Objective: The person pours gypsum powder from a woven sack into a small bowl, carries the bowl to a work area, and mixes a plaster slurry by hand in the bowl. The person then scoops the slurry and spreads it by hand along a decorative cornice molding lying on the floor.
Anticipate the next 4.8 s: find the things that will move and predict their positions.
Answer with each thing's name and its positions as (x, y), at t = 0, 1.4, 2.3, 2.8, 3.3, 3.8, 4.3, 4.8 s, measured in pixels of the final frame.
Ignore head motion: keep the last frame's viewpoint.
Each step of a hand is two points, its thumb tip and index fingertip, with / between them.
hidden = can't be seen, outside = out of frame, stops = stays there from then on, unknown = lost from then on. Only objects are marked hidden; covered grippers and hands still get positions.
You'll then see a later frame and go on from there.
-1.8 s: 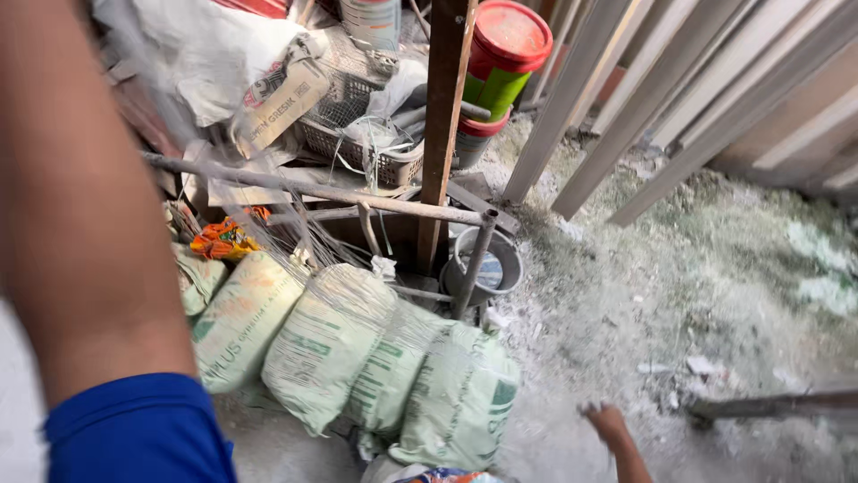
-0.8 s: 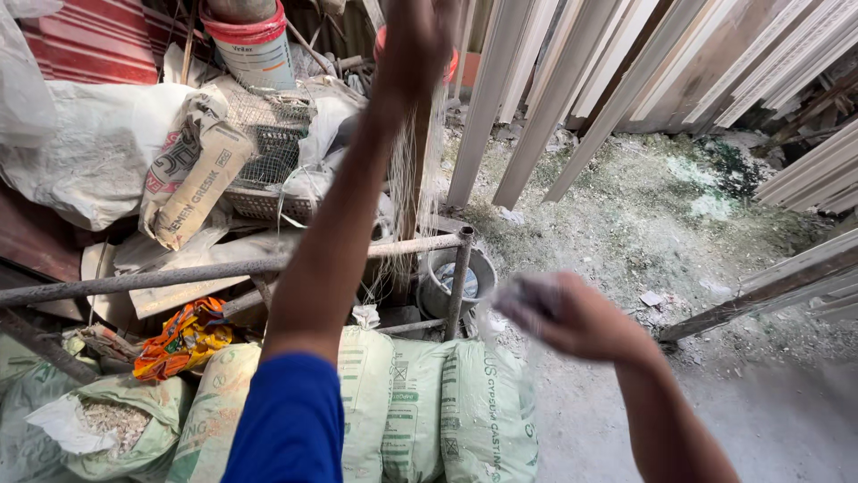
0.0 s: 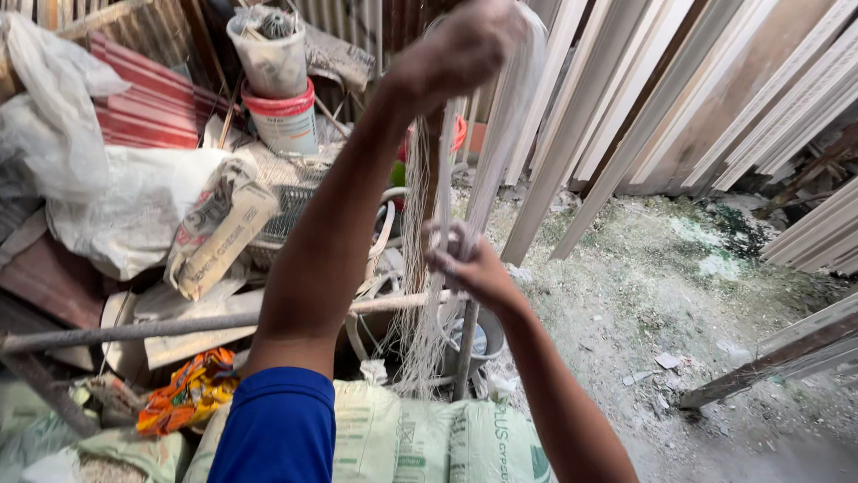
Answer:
bundle of white fiber strands: (483, 174) (461, 191) hidden hidden hidden hidden hidden hidden
left hand: (518, 26)/(511, 44) (507, 146)/(496, 103) outside outside outside outside outside outside
right hand: (433, 256)/(430, 234) (424, 356)/(427, 359) outside outside outside outside outside outside

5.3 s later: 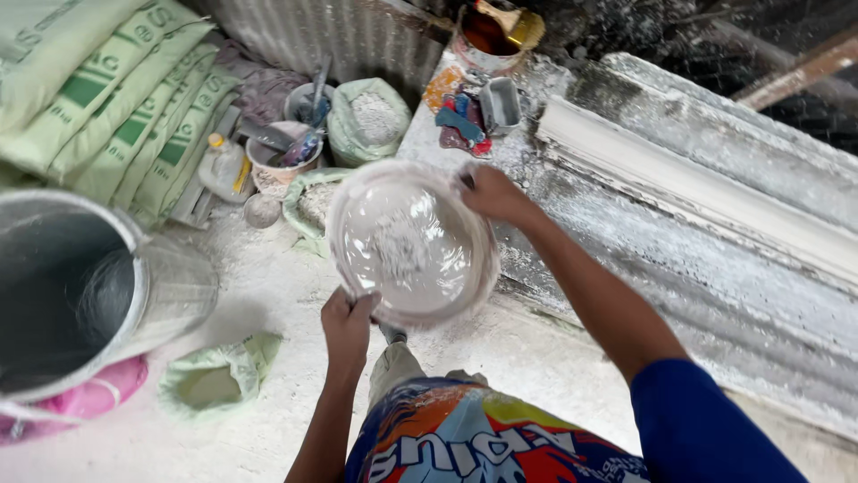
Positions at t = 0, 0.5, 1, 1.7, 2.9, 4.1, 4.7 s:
plaster-coated orange mixing bowl: (412, 246) (392, 212) (373, 207) stops
long brown patterned cornice mold: (697, 335) (697, 335) (697, 335) (739, 355) (736, 378) (822, 400) (804, 393)
left hand: (375, 293)/(365, 309) (372, 272)/(374, 284) (518, 315)/(522, 305) (613, 302)/(596, 255) (604, 331)/(599, 314) (574, 332)/(578, 330) (593, 336)/(592, 335)
right hand: (457, 189)/(461, 186) (421, 141)/(422, 125) (612, 384)/(626, 376) (672, 367)/(697, 377) outside outside outside

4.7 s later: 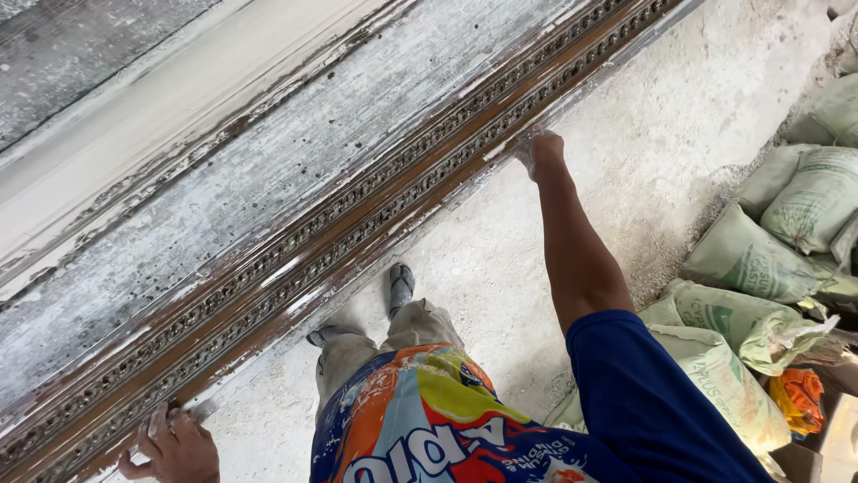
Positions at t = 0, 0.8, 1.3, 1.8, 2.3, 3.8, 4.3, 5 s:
long brown patterned cornice mold: (369, 215) (297, 242) (300, 246) (294, 249) (305, 253) outside stops
left hand: (185, 407)/(180, 411) (190, 390)/(182, 380) (203, 385)/(192, 382) (136, 411)/(163, 406) (152, 420)/(176, 419) outside outside outside
right hand: (534, 115)/(525, 118) (516, 96)/(505, 95) (526, 93)/(516, 98) (524, 86)/(510, 95) (529, 97)/(514, 100) outside outside outside

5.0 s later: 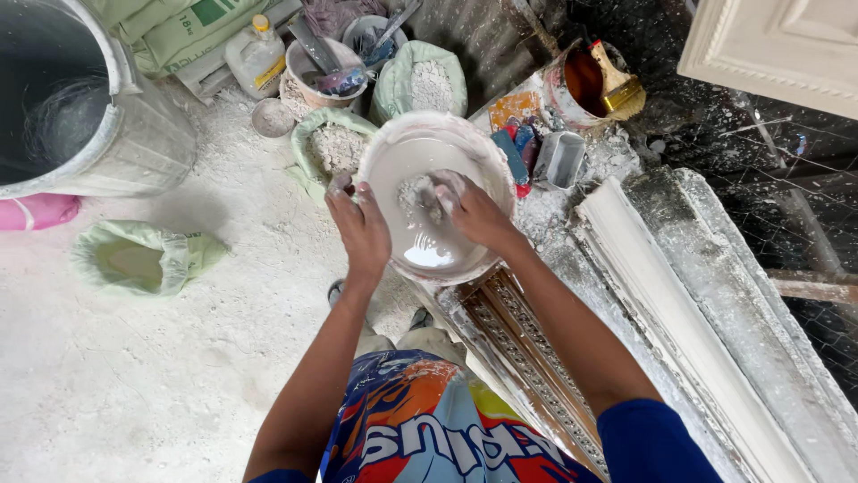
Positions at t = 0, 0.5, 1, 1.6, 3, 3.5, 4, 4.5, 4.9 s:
right hand: (447, 194)/(442, 176) (426, 170)/(417, 184) (421, 174)/(421, 179) (414, 224)/(423, 217) (428, 214)/(431, 215) (431, 208)/(431, 210) (415, 205)/(420, 201) (415, 203)/(418, 196) (387, 212)/(394, 208)

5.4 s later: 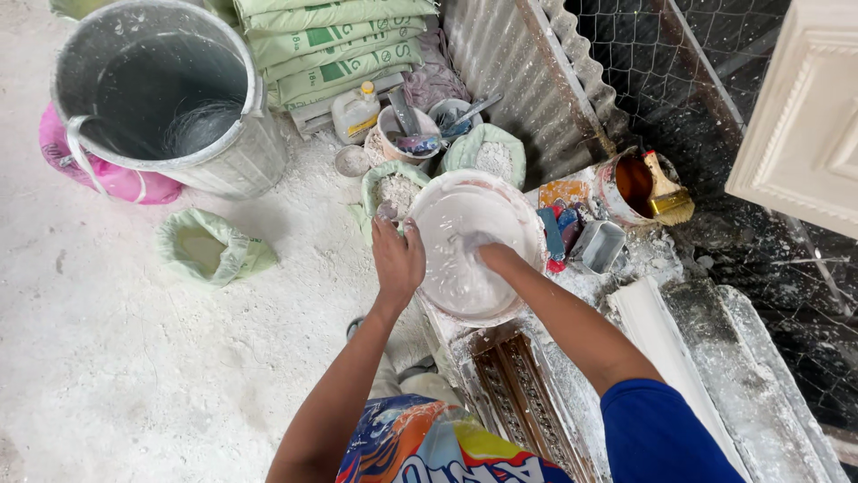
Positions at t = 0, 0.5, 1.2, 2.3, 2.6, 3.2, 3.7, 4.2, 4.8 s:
left hand: (410, 221)/(387, 207) (422, 228)/(398, 216) (423, 238)/(406, 219) (426, 239)/(412, 219) (425, 239)/(411, 219) stops
right hand: (462, 247)/(466, 249) (456, 264)/(461, 269) (441, 276)/(447, 277) (468, 276)/(472, 276) (451, 274)/(455, 276) (476, 274)/(480, 277) (450, 290)/(454, 291) (438, 275)/(443, 274) (434, 280)/(433, 274)

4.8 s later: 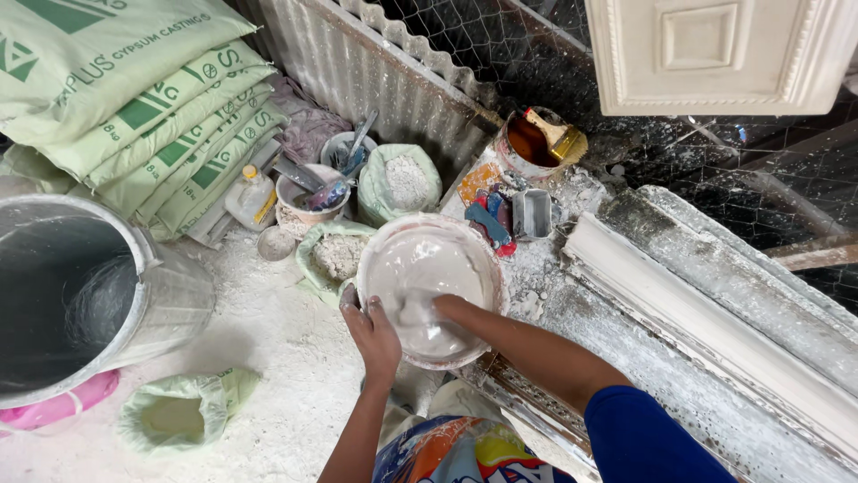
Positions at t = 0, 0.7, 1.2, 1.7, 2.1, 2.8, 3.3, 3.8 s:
left hand: (373, 300)/(351, 287) (373, 297)/(350, 282) (372, 300)/(351, 286) (374, 303)/(353, 291) (376, 305)/(354, 292) (364, 305)/(341, 294) (369, 307)/(346, 296) (379, 281)/(359, 263)
right hand: (408, 320)/(403, 313) (402, 306)/(415, 294) (405, 317)/(409, 310) (419, 305)/(421, 301) (428, 301)/(427, 298) (406, 320)/(401, 318) (438, 311)/(429, 306) (438, 320)/(433, 311)

